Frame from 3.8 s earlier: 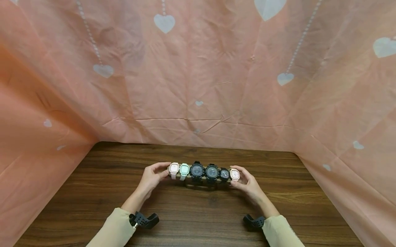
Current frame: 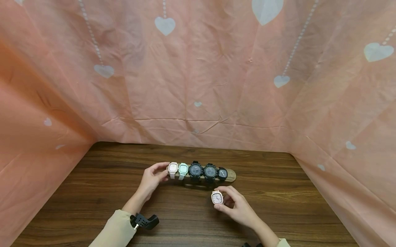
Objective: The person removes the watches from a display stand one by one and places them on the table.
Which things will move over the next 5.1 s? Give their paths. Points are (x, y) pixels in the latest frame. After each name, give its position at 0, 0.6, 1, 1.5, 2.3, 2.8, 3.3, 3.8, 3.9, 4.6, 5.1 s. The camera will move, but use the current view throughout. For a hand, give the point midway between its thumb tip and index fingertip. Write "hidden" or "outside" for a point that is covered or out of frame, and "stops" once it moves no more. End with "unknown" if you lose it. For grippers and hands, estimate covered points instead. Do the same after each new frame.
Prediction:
pale pink square watch: (217, 198) (212, 201) (210, 205) (209, 210) (211, 212) stops
right hand: (218, 198) (212, 202) (212, 205) (212, 208) (221, 197) (229, 188) (236, 180) (230, 177) (229, 176) (224, 174) (222, 174)

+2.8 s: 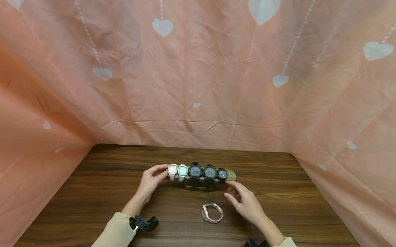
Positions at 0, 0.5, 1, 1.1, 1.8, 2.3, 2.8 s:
right hand: (229, 189) (236, 181) (230, 178) (229, 177) (223, 175) stops

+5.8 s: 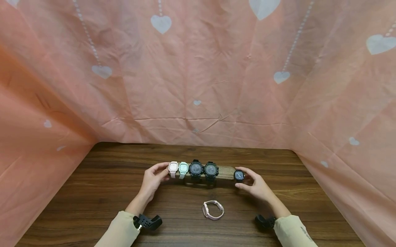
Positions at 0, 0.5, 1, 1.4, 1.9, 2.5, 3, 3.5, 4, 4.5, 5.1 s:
small black square watch: (239, 176) (241, 180) (241, 184) (238, 188) (237, 195) (235, 203) (235, 207) (235, 209) stops
right hand: (240, 177) (242, 181) (242, 185) (240, 188) (238, 196) (236, 203) (235, 208) (234, 209) (236, 205) (234, 195) (229, 185)

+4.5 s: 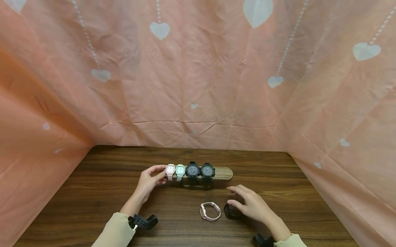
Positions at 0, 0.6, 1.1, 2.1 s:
right hand: (231, 195) (225, 185) (225, 176) (215, 172)

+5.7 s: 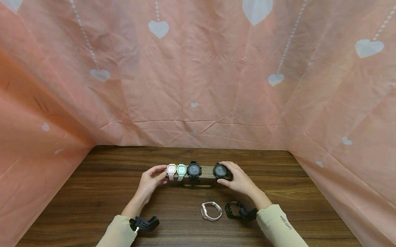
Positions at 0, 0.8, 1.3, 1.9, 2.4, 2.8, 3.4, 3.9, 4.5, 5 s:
large dark round sports watch: (220, 171) (227, 171) (228, 171) (232, 171) (237, 173) (241, 175) (245, 180) (249, 185) (255, 191) (257, 196)
right hand: (222, 172) (228, 172) (229, 173) (234, 173) (239, 174) (242, 176) (248, 180) (252, 186) (257, 191) (260, 195)

